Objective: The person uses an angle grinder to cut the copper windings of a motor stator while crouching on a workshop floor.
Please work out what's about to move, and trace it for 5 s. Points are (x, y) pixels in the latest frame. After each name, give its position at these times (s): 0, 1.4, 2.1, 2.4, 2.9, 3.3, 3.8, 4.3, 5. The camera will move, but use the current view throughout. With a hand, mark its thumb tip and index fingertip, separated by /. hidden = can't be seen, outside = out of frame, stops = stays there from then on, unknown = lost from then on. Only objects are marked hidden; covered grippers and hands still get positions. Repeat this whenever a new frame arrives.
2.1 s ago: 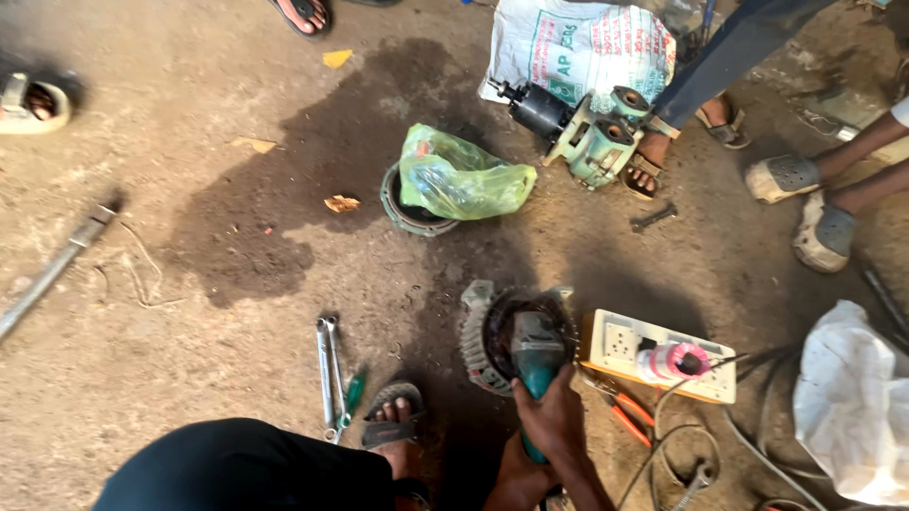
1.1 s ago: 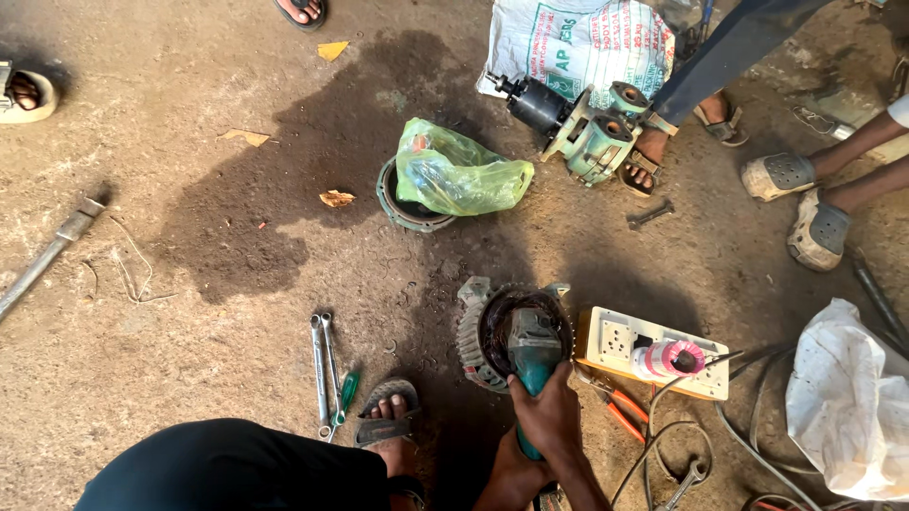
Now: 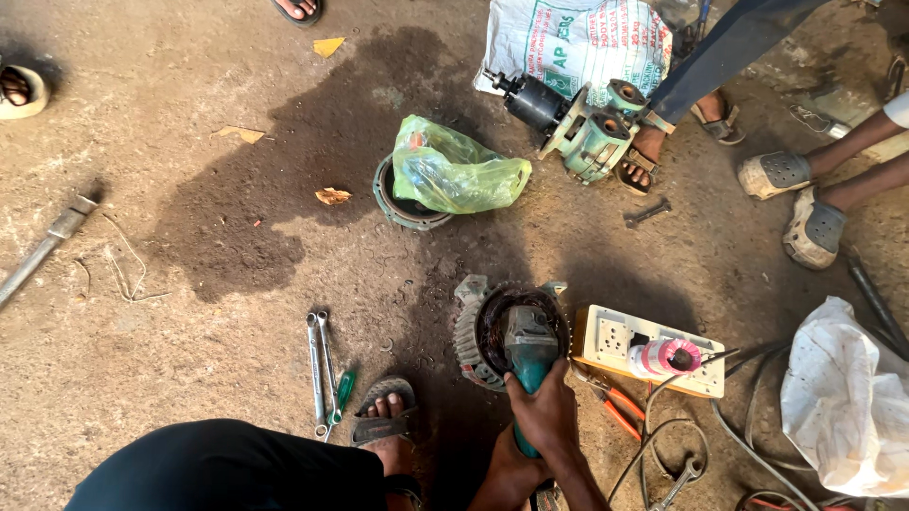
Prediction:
teal angle grinder: (531, 363) (529, 351) (537, 348) stops
left hand: (566, 462)/(551, 419) (551, 450)/(544, 431) stops
right hand: (508, 377)/(551, 364) (508, 364)/(555, 360) (513, 359)/(565, 360) (514, 357)/(565, 358) (516, 357)/(575, 359) (517, 357)/(576, 361) (521, 357)/(564, 356) stops

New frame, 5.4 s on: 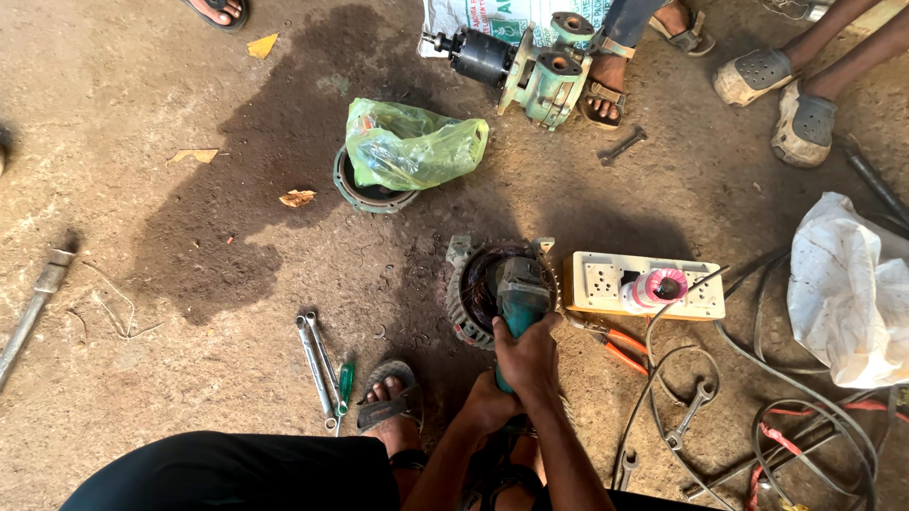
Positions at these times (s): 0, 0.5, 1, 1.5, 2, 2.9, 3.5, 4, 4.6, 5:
teal angle grinder: (521, 309) (522, 310) (523, 336) (529, 343) (526, 346) (601, 349) (613, 348) (616, 343) stops
left hand: (539, 403)/(532, 385) (539, 404)/(532, 389) (555, 424)/(541, 400) (561, 436)/(510, 401) (544, 434)/(508, 409) (510, 329)/(525, 293) (526, 341)/(479, 315) (547, 337)/(507, 278) (547, 344)/(506, 321) (529, 344)/(493, 313)
right hand: (498, 321)/(547, 317) (498, 324)/(554, 317) (496, 341)/(549, 321) (518, 338)/(530, 325) (519, 335)/(527, 331) (602, 327)/(594, 325) (609, 326)/(605, 326) (613, 321)/(611, 322) (612, 317)/(607, 318) (613, 314)/(610, 313)

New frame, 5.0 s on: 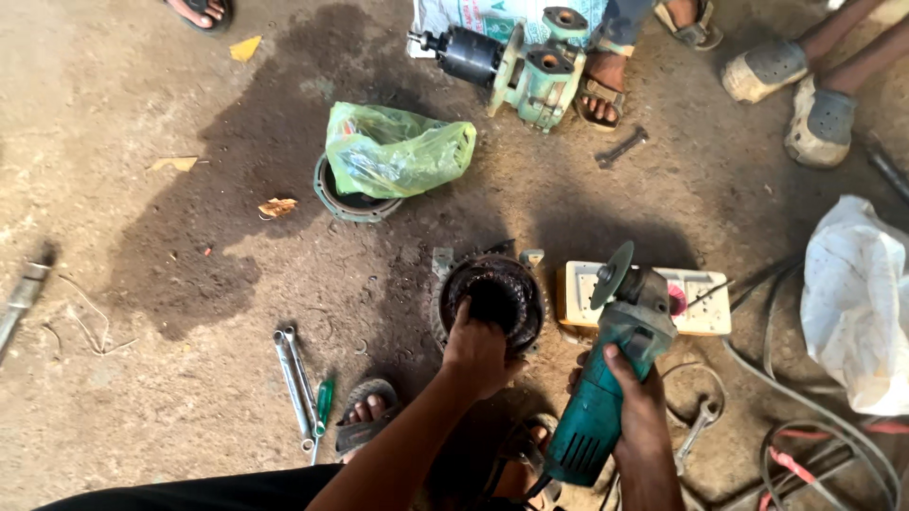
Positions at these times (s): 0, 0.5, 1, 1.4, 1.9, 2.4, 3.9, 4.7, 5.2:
teal angle grinder: (612, 372) (608, 368) (626, 370) (618, 367) (525, 395) (503, 404) (474, 358) (477, 355) (475, 351)
finned motor stator with copper windings: (487, 305) (486, 309) (481, 327) (475, 317) (461, 318) stops
left hand: (519, 367)/(481, 332) (459, 320)/(427, 286) (457, 303)/(480, 261) (460, 267)/(443, 230) (555, 510)/(520, 452) outside/(518, 460) (511, 463)/(488, 418) (516, 458)/(495, 415) (520, 449)/(498, 407)
right hand: (604, 348)/(604, 340) (602, 351)/(605, 345) (623, 355)/(618, 345) (599, 349)/(610, 334) (513, 379)/(538, 361) (488, 393)/(508, 367) (446, 368)/(497, 348) (448, 366)/(507, 336) (447, 361)/(504, 331)

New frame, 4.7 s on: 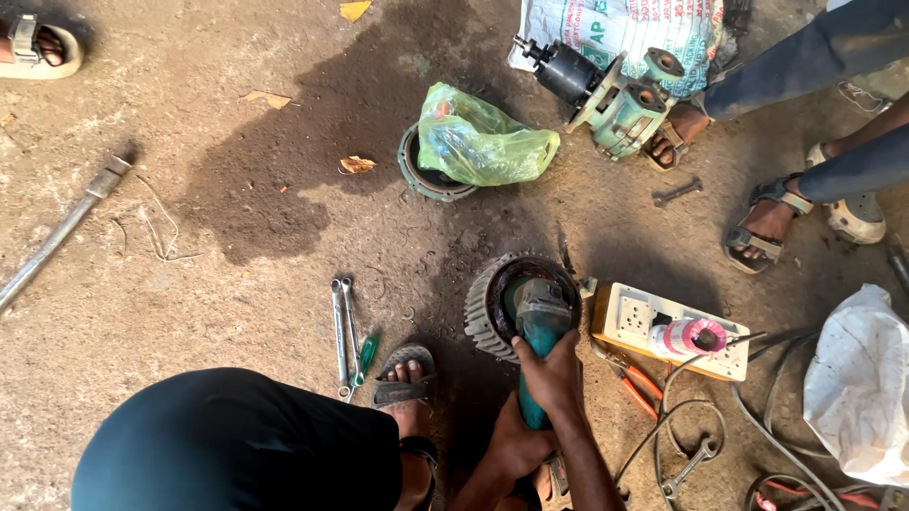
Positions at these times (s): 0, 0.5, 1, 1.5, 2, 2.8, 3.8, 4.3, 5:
teal angle grinder: (543, 338) (543, 334) (544, 333) (547, 333) (563, 376) (638, 386) (635, 377) (652, 376) (653, 367)
left hand: (570, 435)/(546, 397) (576, 426)/(553, 389) (577, 425)/(548, 391) (581, 431)/(551, 393) (562, 464)/(542, 436) (559, 318)/(549, 276) (569, 360)/(533, 302) (553, 331)/(551, 323) (527, 274)/(517, 239)
right hand: (516, 341)/(570, 329) (517, 336)/(568, 323) (518, 337)/(567, 325) (522, 340)/(571, 327) (544, 365)/(562, 348) (653, 362)/(638, 354) (644, 354)/(637, 347) (666, 356)/(656, 351) (667, 347)/(654, 342)

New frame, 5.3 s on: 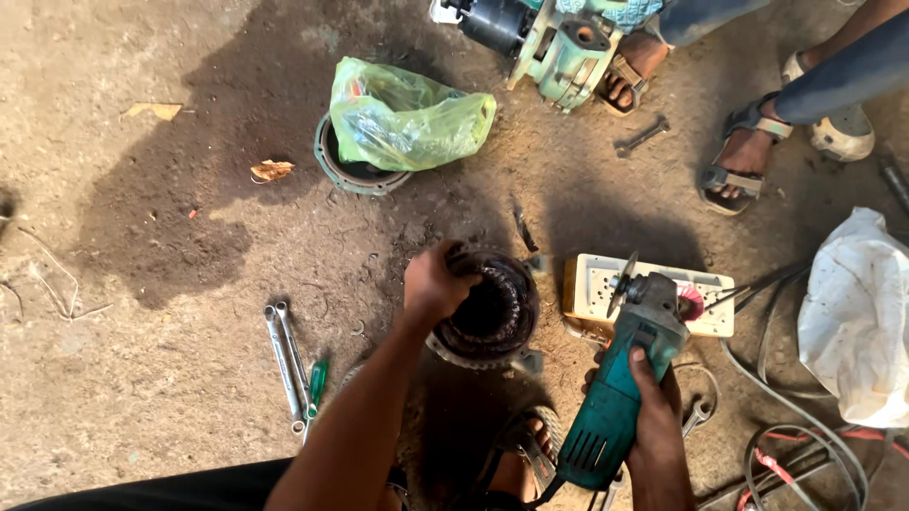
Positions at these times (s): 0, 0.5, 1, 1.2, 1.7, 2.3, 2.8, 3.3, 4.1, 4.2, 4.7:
teal angle grinder: (625, 375) (589, 376) (591, 389) (572, 387) (525, 369) (512, 358) stops
finned motor stator with copper windings: (481, 309) (488, 319) (476, 333) stops
left hand: (478, 277)/(456, 243) (478, 320)/(418, 302) (597, 504)/(559, 448) (595, 506)/(573, 449) (574, 491)/(560, 431) (562, 475)/(555, 437) (563, 474)/(550, 430) (557, 474)/(549, 435) (555, 467)/(548, 428) stops
right hand: (634, 350)/(628, 339) (586, 361)/(599, 338) (606, 363)/(575, 358) (579, 367)/(565, 363) (503, 388)/(537, 363) (487, 382)/(520, 355) (486, 381)/(519, 356) (484, 379)/(521, 346) (482, 376)/(521, 348) (481, 377)/(520, 349) (487, 374)/(527, 349)

